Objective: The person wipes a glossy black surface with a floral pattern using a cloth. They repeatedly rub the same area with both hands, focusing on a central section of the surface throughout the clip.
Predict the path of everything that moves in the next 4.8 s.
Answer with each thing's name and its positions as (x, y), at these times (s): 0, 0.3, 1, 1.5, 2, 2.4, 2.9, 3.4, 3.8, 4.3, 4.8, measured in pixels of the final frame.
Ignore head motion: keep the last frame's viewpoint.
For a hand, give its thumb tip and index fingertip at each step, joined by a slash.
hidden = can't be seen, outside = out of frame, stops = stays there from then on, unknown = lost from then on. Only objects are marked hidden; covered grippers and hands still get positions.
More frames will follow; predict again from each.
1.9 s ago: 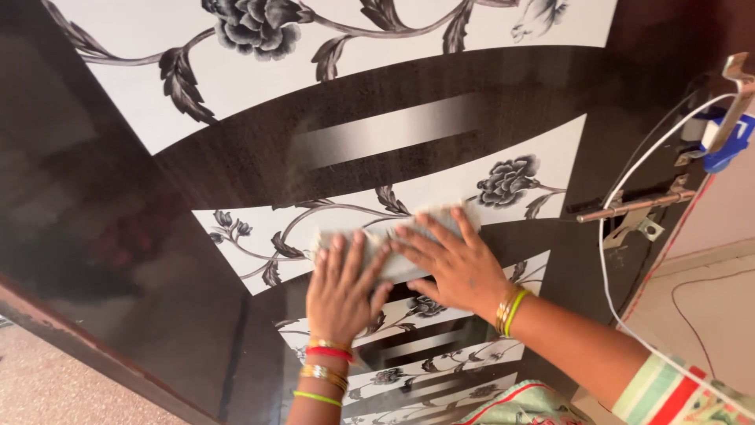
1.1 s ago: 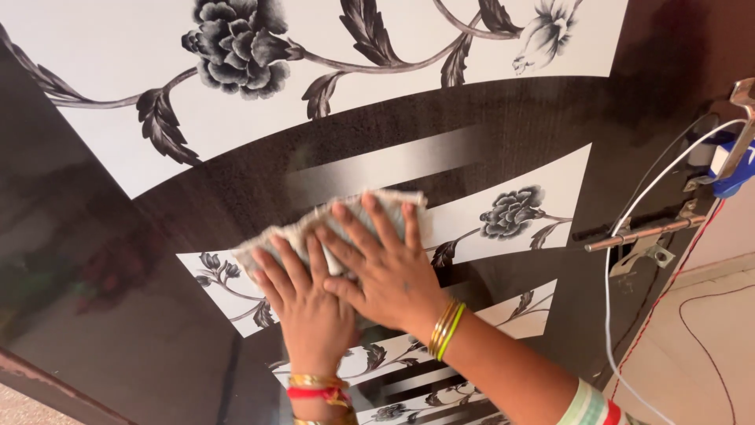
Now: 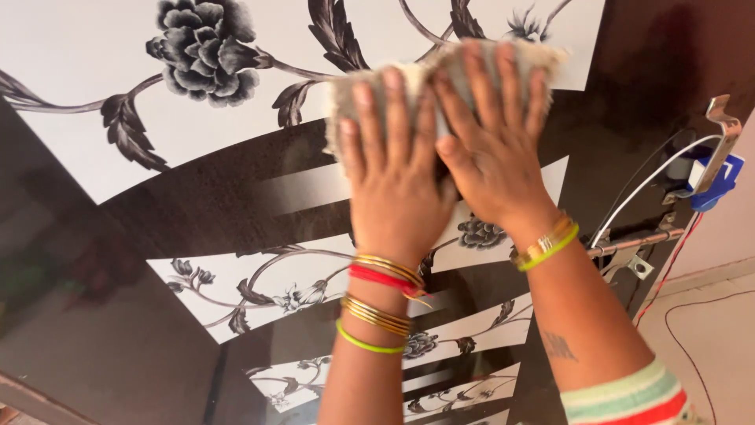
frayed grey cloth: (436, 100) (480, 232) (499, 224) (493, 148) (474, 298) (443, 250) (395, 168) (420, 318) (413, 266) (334, 163) (387, 314)
left hand: (449, 158)/(421, 90) (477, 262)/(475, 218) (498, 256)/(497, 208) (484, 197)/(491, 132) (465, 330)/(469, 287) (440, 308)/(424, 256) (398, 216)/(378, 159) (417, 357)/(408, 311) (408, 307)/(402, 256) (345, 204)/(320, 149) (390, 347)/(378, 309)
right hand: (437, 149)/(438, 80) (471, 258)/(491, 207) (491, 251)/(508, 195) (484, 183)/(509, 122) (467, 323)/(485, 279) (428, 287)/(441, 230) (381, 214)/(393, 148) (409, 349)/(421, 302) (398, 298)/(415, 242) (323, 214)/(335, 138) (378, 350)/(388, 303)

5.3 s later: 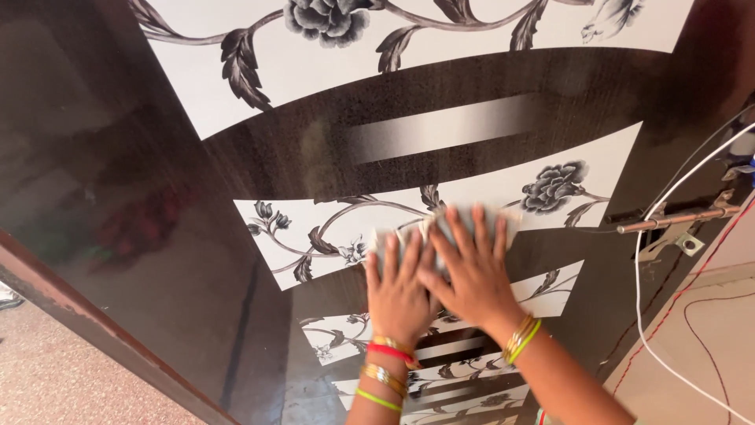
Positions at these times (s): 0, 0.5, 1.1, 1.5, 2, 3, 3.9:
frayed grey cloth: (439, 234) (380, 102) (429, 249) (487, 236) (578, 90) (519, 207) (482, 253)
left hand: (441, 276)/(430, 235) (385, 144)/(355, 97) (433, 280)/(411, 246) (483, 268)/(476, 231) (562, 132)/(583, 70) (494, 258)/(505, 203) (474, 287)/(476, 247)
right hand: (423, 274)/(432, 223) (353, 152)/(361, 76) (416, 281)/(424, 235) (480, 267)/(488, 222) (562, 121)/(604, 58) (494, 238)/(524, 184) (471, 285)/(492, 239)

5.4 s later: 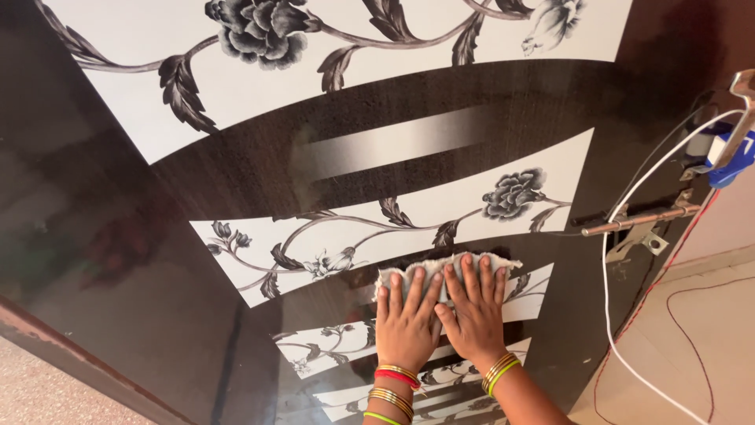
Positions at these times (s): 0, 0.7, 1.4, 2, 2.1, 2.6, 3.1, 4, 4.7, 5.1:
frayed grey cloth: (445, 279) (426, 200) (417, 117) (513, 227) (510, 237) (492, 228) (344, 219) (447, 184) (508, 260) (399, 265)
left hand: (439, 310)/(436, 274) (428, 227)/(407, 185) (428, 170)/(399, 109) (498, 276)/(511, 225) (497, 290)/(507, 240) (473, 265)/(490, 223) (371, 262)/(318, 233) (455, 241)/(426, 191) (488, 292)/(503, 253) (399, 304)/(377, 270)
right hand: (439, 306)/(449, 265) (427, 236)/(432, 178) (420, 154)/(420, 87) (510, 245)/(538, 213) (508, 260)/(534, 229) (473, 273)/(507, 214) (323, 264)/(304, 216) (446, 214)/(442, 172) (491, 287)/(518, 246) (392, 308)/(383, 263)

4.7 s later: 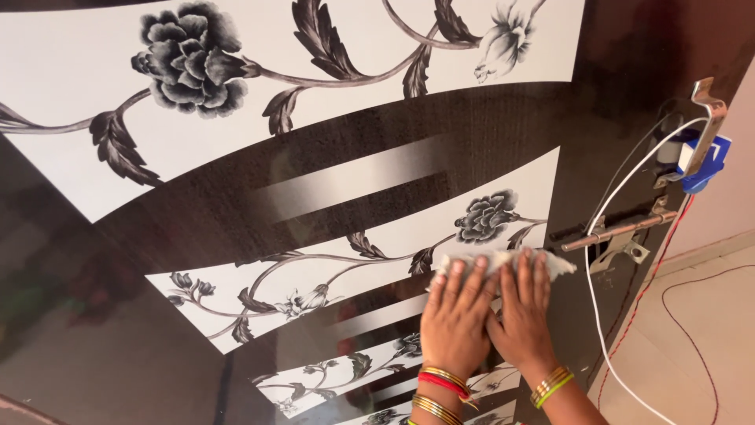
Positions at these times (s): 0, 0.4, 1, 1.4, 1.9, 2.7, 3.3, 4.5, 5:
frayed grey cloth: (498, 275) (387, 290) (353, 271) (471, 305) (476, 220) (500, 304) (393, 237) (487, 202) (500, 296)
left hand: (481, 309)/(492, 268) (392, 331)/(366, 297) (372, 320)/(334, 285) (469, 342)/(466, 296) (473, 263)/(463, 216) (497, 333)/(499, 293) (398, 267)/(369, 231) (491, 260)/(477, 197) (483, 342)/(497, 295)
right hand: (484, 303)/(508, 259) (384, 337)/(370, 292) (362, 308)/(341, 263) (473, 328)/(482, 287) (482, 253)/(483, 207) (497, 329)/(508, 289) (400, 271)/(388, 224) (488, 229)/(494, 179) (488, 326)/(512, 279)

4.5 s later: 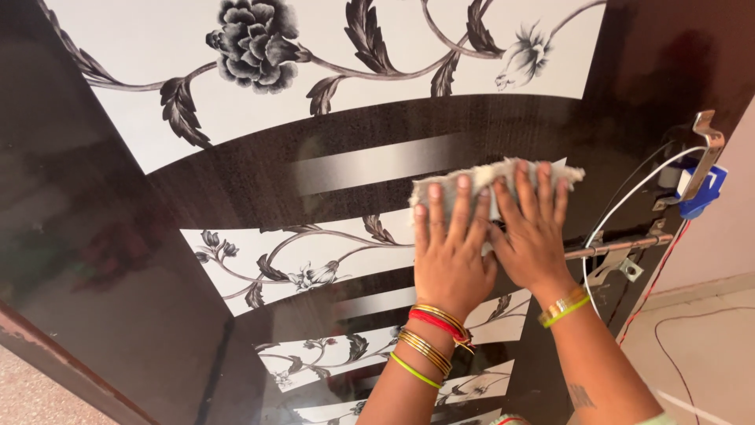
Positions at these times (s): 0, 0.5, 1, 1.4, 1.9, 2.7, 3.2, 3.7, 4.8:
frayed grey cloth: (490, 198) (492, 293) (444, 216) (400, 193) (415, 279) (408, 162) (404, 153) (420, 224) (489, 85)
left hand: (487, 251)/(481, 191) (471, 333)/(489, 291) (423, 251)/(431, 208) (389, 240)/(386, 189) (401, 322)/(404, 280) (400, 165)/(392, 158) (399, 154)/(387, 157) (419, 229)/(404, 232) (485, 105)/(468, 85)
right hand: (488, 225)/(499, 180) (478, 321)/(505, 278) (424, 248)/(446, 196) (390, 237)/(399, 181) (414, 314)/(414, 276) (419, 163)/(427, 163) (419, 147)/(423, 147) (424, 227)/(432, 221) (498, 95)/(523, 96)

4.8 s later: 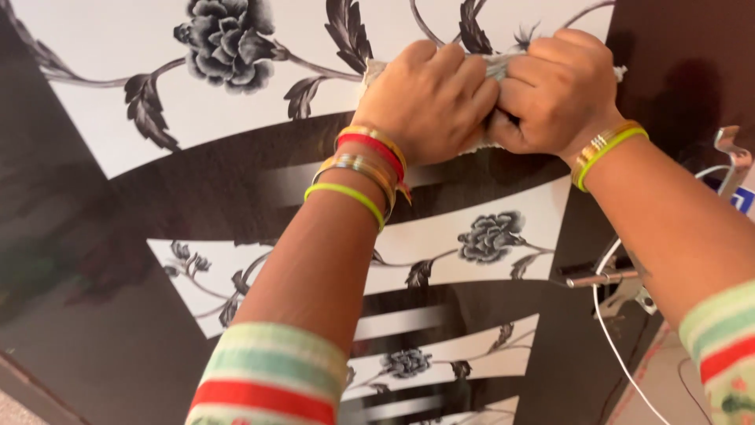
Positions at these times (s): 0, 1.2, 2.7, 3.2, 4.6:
frayed grey cloth: (490, 92) (469, 262) (363, 214) (375, 300) (394, 231)
left hand: (486, 113)/(468, 92) (444, 275)/(436, 278) (360, 227)/(355, 223) (365, 354)/(426, 321) (439, 269)/(462, 204)
right hand: (499, 103)/(524, 103) (490, 250)/(515, 264) (383, 237)/(373, 229) (408, 321)/(399, 295) (406, 275)/(394, 223)

